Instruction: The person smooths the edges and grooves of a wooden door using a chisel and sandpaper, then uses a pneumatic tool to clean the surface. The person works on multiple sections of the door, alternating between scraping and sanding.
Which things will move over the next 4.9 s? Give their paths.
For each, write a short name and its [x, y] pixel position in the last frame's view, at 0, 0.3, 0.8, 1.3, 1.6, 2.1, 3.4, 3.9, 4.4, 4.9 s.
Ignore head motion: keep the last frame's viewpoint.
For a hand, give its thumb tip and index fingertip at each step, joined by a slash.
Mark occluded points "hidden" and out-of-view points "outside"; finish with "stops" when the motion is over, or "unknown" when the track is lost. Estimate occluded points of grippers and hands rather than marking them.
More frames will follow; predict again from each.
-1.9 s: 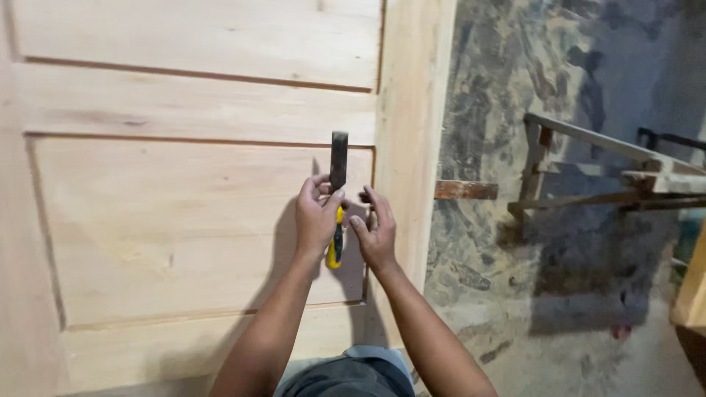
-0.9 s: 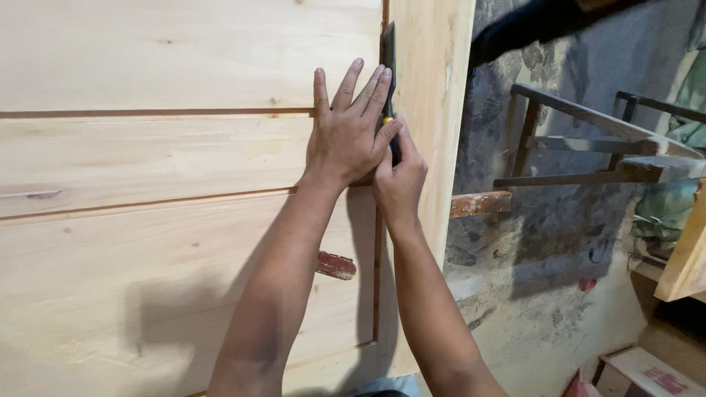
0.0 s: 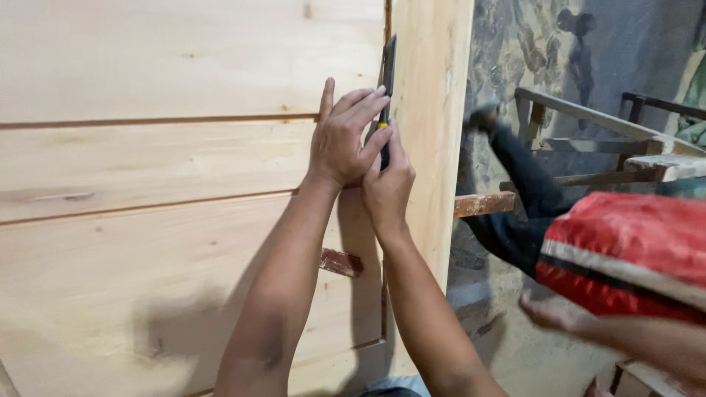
chisel with yellow and black handle: [385, 112] [386, 103] [386, 88] [386, 93] [387, 86] [387, 73] [386, 89] [384, 112] [382, 141] [382, 143]
left hand: [390, 128]/[385, 96] [388, 128]/[382, 88] [386, 126]/[381, 86] [383, 127]/[380, 89] [382, 125]/[380, 89] [382, 121]/[380, 90] [379, 124]/[376, 91] stops
right hand: [377, 136]/[389, 110] [379, 130]/[396, 102] [377, 126]/[394, 98] [379, 118]/[394, 88] [379, 116]/[395, 85] [380, 115]/[395, 86] [379, 125]/[394, 97] [377, 144]/[392, 116] [377, 177]/[392, 150] [375, 168]/[390, 141]

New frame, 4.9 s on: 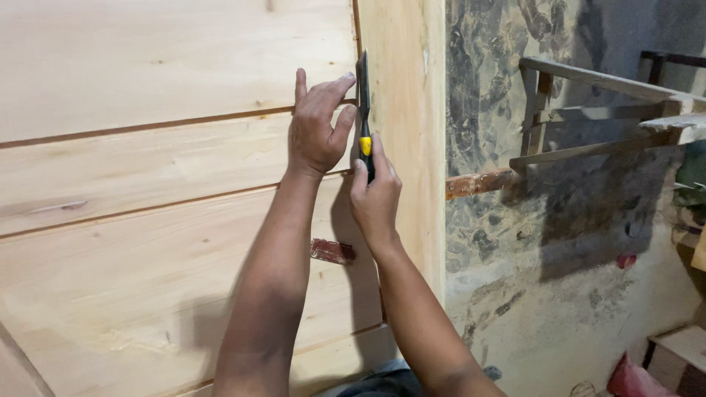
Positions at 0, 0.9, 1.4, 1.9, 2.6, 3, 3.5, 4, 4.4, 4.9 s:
chisel with yellow and black handle: [365, 127] [350, 101] [345, 109] [344, 97] [341, 95] [340, 95] [336, 71] [338, 82] [336, 79] [333, 74]
left hand: [353, 105]/[352, 77] [332, 105]/[329, 69] [339, 111]/[334, 76] [336, 112]/[331, 77] [334, 112]/[331, 79] [334, 112]/[332, 80] [334, 109]/[331, 81] stops
right hand: [360, 153]/[373, 124] [352, 142]/[354, 119] [345, 150]/[359, 121] [342, 127]/[353, 98] [340, 125]/[350, 97] [338, 119]/[349, 92] [335, 115]/[346, 88] [336, 109]/[346, 83] stops

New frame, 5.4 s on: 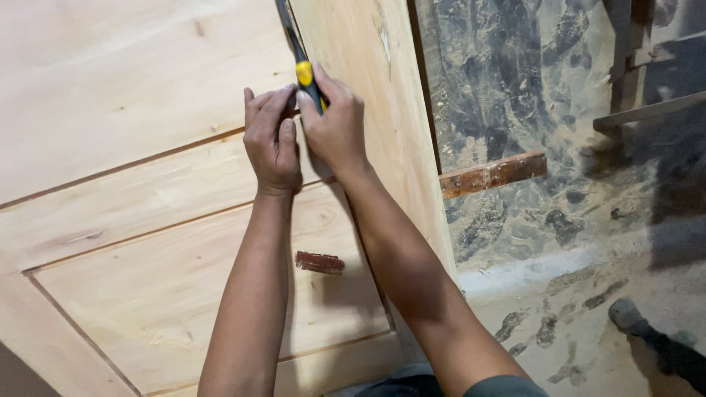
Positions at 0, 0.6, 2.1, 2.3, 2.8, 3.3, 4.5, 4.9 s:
chisel with yellow and black handle: [300, 57] [303, 57] [277, 45] [280, 49] [275, 38] [332, 97] [296, 114] [296, 114]
folded reddish-brown sandpaper: [320, 264] [320, 264] [320, 264] [320, 264] [320, 264] [320, 264] [324, 79] [298, 10]
left hand: [291, 116]/[291, 87] [292, 117]/[292, 88] [301, 116]/[299, 85] [302, 116]/[300, 86] [302, 114]/[299, 85] [303, 109]/[299, 78] [281, 117]/[250, 80] [285, 119]/[255, 81]
right hand: [305, 101]/[316, 69] [308, 93]/[317, 61] [320, 79]/[321, 52] [322, 82]/[325, 55] [323, 76]/[335, 42] [379, 127]/[377, 95] [333, 88]/[336, 71] outside/[315, 7]

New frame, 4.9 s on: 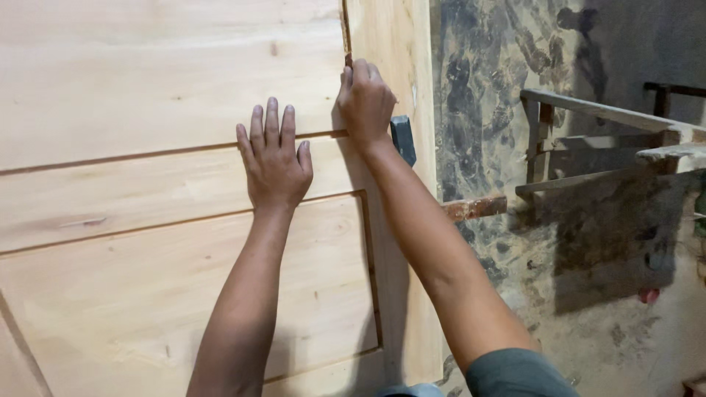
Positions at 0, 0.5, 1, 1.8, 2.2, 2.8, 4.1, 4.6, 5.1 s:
folded reddish-brown sandpaper: [349, 63] [346, 21] [344, 1] [343, 22] [341, 24] [346, 39] outside [351, 77] [349, 54]
right hand: [345, 55]/[351, 63] [348, 36]/[350, 51] [344, 18]/[345, 28] [346, 33]/[347, 33] [345, 32]/[347, 31] [343, 45]/[346, 44] [348, 27]/[350, 28] [343, 69]/[349, 71] [342, 53]/[347, 59]

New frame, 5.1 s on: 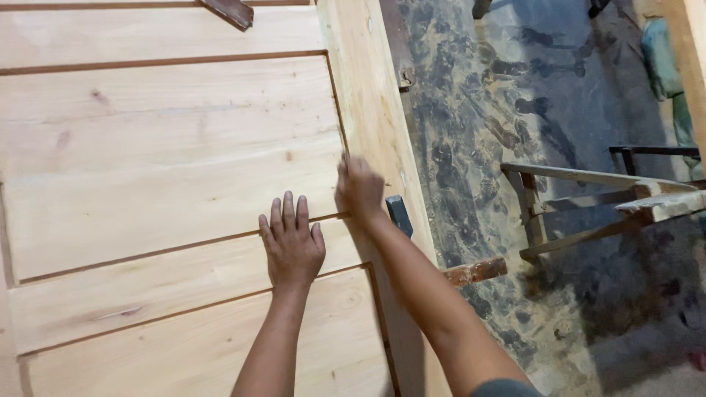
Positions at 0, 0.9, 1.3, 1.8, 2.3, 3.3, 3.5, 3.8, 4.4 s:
folded reddish-brown sandpaper: [345, 160] [340, 134] [339, 130] [343, 140] [347, 161] [339, 122] [341, 136] [341, 135] [353, 182]
right hand: [340, 159]/[344, 162] [342, 149]/[347, 154] [341, 147]/[346, 154] [341, 151]/[346, 157] [340, 148]/[344, 154] [336, 126]/[342, 136] [334, 126]/[339, 133] [333, 129]/[338, 134] [348, 177]/[354, 181]

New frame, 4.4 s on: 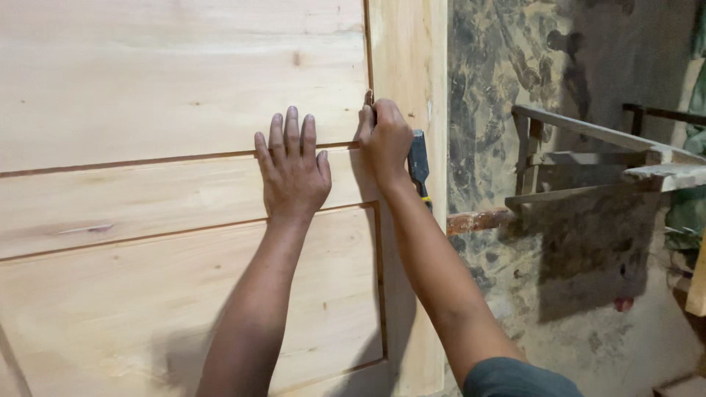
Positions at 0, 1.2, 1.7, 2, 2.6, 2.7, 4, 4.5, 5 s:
folded reddish-brown sandpaper: [370, 99] [358, 125] [349, 141] [321, 149] [331, 146] [343, 142] [328, 145] [308, 145] [288, 148]
left hand: [324, 152]/[306, 114] [308, 152]/[300, 114] [169, 182]/[120, 159] [178, 182]/[127, 159] [179, 185]/[132, 162] [178, 185]/[129, 161] [181, 179]/[132, 160] [181, 176]/[129, 154] [174, 181]/[125, 157]
right hand: [364, 92]/[370, 99] [368, 118]/[370, 119] [368, 145]/[361, 134] [327, 157]/[323, 147] [340, 156]/[335, 145] [340, 149]/[339, 142] [325, 150]/[323, 140] [302, 152]/[291, 145] [292, 150]/[293, 144]

